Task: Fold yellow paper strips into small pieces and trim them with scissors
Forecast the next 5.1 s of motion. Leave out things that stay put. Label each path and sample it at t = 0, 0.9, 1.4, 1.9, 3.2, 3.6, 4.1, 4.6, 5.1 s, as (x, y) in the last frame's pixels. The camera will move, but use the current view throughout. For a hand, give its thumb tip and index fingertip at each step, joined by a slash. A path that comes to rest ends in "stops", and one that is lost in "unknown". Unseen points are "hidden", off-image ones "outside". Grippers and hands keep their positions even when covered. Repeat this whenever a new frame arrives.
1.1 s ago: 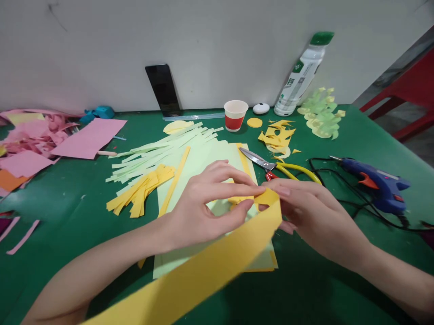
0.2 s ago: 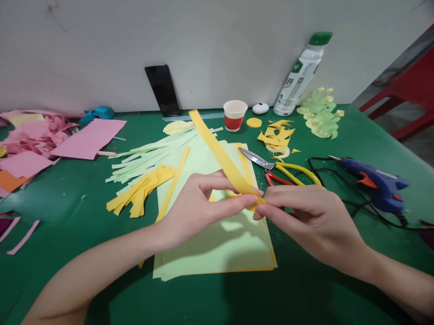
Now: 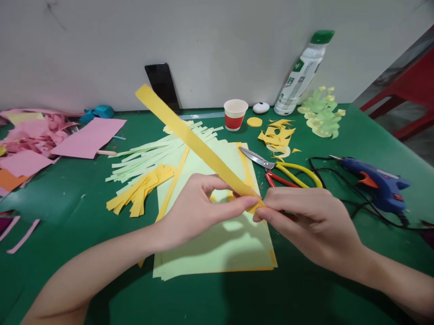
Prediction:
long yellow paper strip: (200, 147) (240, 251) (253, 235) (265, 152) (325, 169) (332, 175) (326, 177) (312, 166) (251, 238)
left hand: (257, 200)/(267, 204) (249, 202)/(264, 200) (246, 192)/(266, 199) (259, 198)/(266, 197) (262, 208)/(246, 226) (258, 207)/(253, 224) (251, 202)/(245, 221) (244, 193)/(240, 216) (253, 200)/(238, 222)
right hand: (256, 207)/(267, 232) (260, 195)/(268, 226) (259, 188)/(267, 219) (254, 197)/(262, 218) (256, 198)/(264, 216) (253, 205)/(259, 211) (252, 204)/(263, 213) (256, 200)/(253, 209) (263, 210)/(243, 215)

